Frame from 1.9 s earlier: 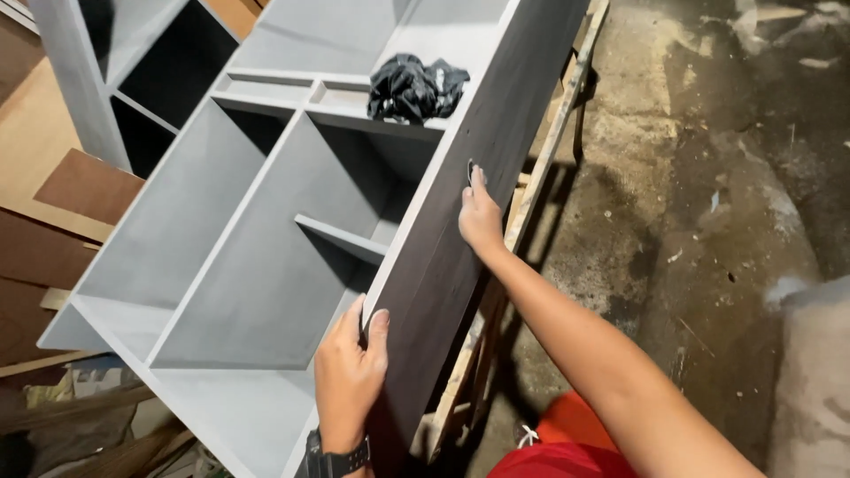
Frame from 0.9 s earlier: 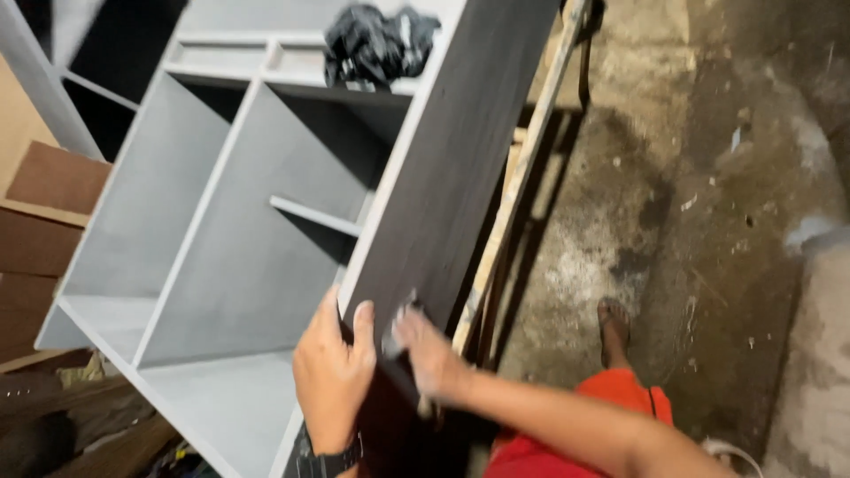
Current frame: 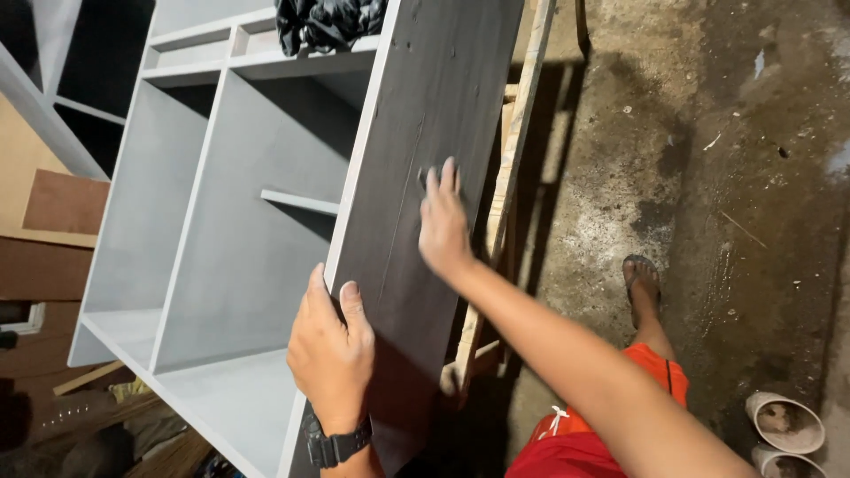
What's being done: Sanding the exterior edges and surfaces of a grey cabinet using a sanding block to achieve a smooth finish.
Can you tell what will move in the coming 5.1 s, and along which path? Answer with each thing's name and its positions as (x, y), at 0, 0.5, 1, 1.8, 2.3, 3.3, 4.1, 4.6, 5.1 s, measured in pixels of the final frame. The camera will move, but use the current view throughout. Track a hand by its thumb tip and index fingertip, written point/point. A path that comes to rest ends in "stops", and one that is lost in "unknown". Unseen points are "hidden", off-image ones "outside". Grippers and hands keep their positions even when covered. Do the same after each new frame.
small dark grey sanding pad: (432, 179) (444, 154) (439, 203) (459, 63) (447, 59) (401, 66) (450, 3) (455, 116) (449, 198)
left hand: (347, 288)/(316, 268) (370, 282)/(317, 268) (369, 280)/(315, 264) (363, 219)/(340, 216) (385, 137)/(349, 126) (388, 136)/(348, 135) (388, 135)/(349, 133) (395, 136)/(349, 135) (398, 141)/(347, 138)
right hand: (425, 210)/(431, 175) (442, 180)/(451, 151) (435, 229)/(443, 195) (457, 79)/(465, 56) (441, 92)/(450, 52) (398, 102)/(395, 45) (444, 26)/outside (452, 138)/(459, 104) (449, 213)/(453, 179)

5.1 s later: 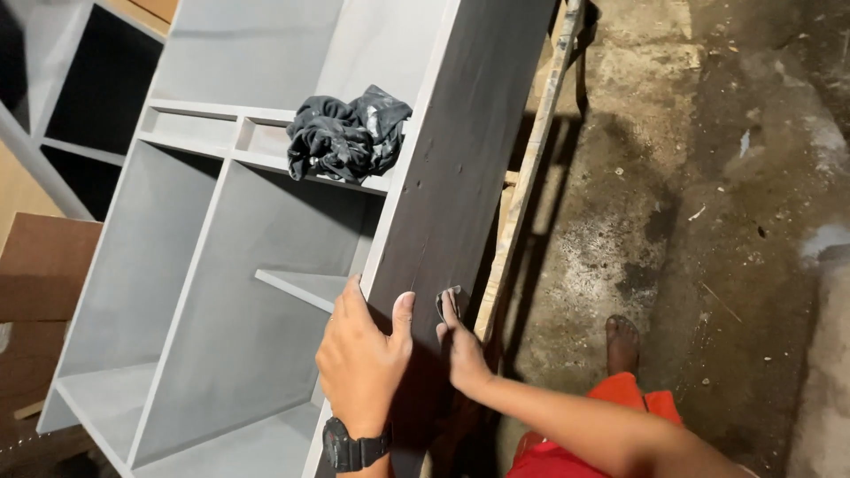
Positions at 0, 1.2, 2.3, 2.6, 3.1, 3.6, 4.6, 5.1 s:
small dark grey sanding pad: (448, 301) (449, 340) (496, 202) (477, 266) (456, 323) (458, 269) (452, 332) (476, 143)
left hand: (406, 296)/(355, 278) (394, 305)/(353, 286) (397, 299)/(353, 274) (398, 299)/(354, 273) (405, 301)/(357, 274) (403, 310)/(358, 281) (400, 316)/(352, 287) (393, 298)/(366, 275)
right hand: (447, 317)/(453, 283) (451, 345)/(446, 328) (493, 212)/(499, 198) (475, 268)/(478, 254) (465, 296)/(466, 322) (443, 292)/(458, 264) (448, 343)/(441, 343) (473, 159)/(482, 138)

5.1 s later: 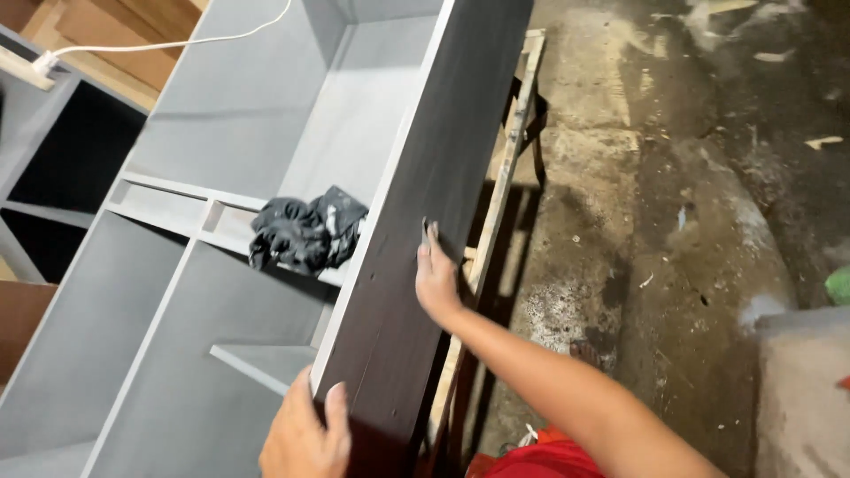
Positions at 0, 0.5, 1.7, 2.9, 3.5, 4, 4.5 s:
small dark grey sanding pad: (428, 231) (415, 242) (397, 260) (377, 263) (400, 233) (414, 178) (440, 96)
left hand: (336, 390)/(313, 364) (334, 324)/(332, 308) (381, 304)/(336, 287) (382, 306)/(336, 287) (371, 305)/(340, 289) (363, 305)/(342, 296) (340, 260)/(339, 251)
right hand: (425, 246)/(433, 225) (422, 264)/(418, 234) (406, 257)/(401, 233) (379, 303)/(375, 259) (412, 255)/(400, 222) (413, 200)/(415, 158) (430, 136)/(432, 96)

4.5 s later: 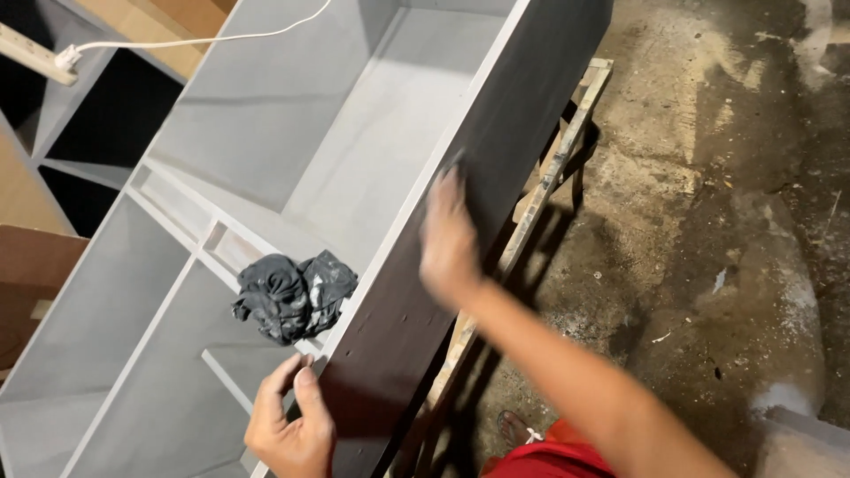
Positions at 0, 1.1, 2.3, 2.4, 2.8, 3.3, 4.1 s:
small dark grey sanding pad: (449, 182) (519, 54) (518, 93) (478, 163) (524, 98) (496, 152) (491, 161)
left hand: (299, 368)/(300, 356) (379, 294)/(368, 275) (376, 288)/(367, 275) (376, 288)/(367, 274) (381, 289)/(372, 276) (384, 296)/(371, 278) (398, 308)/(371, 279)
right hand: (431, 221)/(439, 182) (500, 92)/(516, 51) (500, 129)/(515, 85) (463, 200)/(479, 152) (505, 121)/(525, 95) (475, 184)/(496, 148) (472, 186)/(494, 156)

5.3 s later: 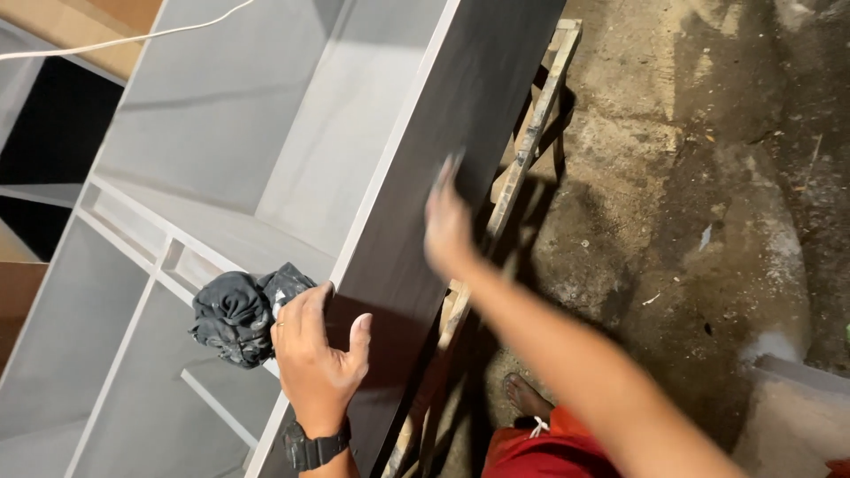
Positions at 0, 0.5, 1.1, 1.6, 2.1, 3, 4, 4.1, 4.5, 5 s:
small dark grey sanding pad: (449, 171) (477, 139) (481, 153) (472, 185) (435, 287) (494, 160) (471, 219) (487, 174) (435, 292) (452, 257)
right hand: (429, 206)/(446, 167) (468, 155)/(474, 144) (472, 167)/(476, 152) (467, 188)/(477, 173) (432, 288)/(433, 277) (488, 172)/(476, 173) (467, 219)/(469, 214) (481, 181)/(485, 174) (438, 285)/(430, 302) (443, 268)/(451, 263)

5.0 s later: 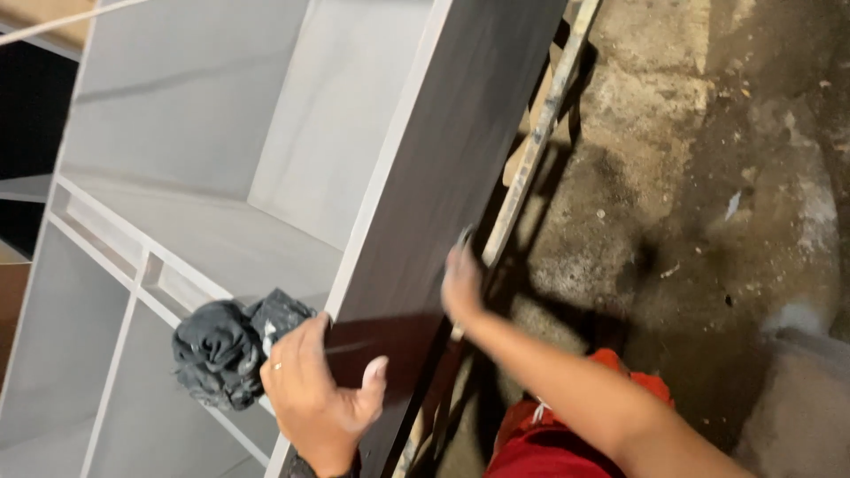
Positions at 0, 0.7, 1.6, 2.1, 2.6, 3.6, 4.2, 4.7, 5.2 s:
small dark grey sanding pad: (465, 240) (436, 319) (468, 223) (477, 195) (460, 257) (503, 76) (430, 137) outside outside
left hand: (377, 357)/(323, 318) (382, 381)/(324, 335) (373, 385)/(341, 335) (376, 352)/(350, 310) (395, 277)/(372, 249) (412, 250)/(367, 219) (424, 245)/(361, 208) (461, 169)/(384, 114) (465, 163)/(385, 101)
right hand: (456, 253)/(464, 246) (439, 302)/(432, 299) (458, 238)/(451, 230) (466, 211)/(481, 184) (478, 257)/(465, 254) (499, 82)/(500, 71) (423, 189)/(426, 132) (465, 5)/outside outside

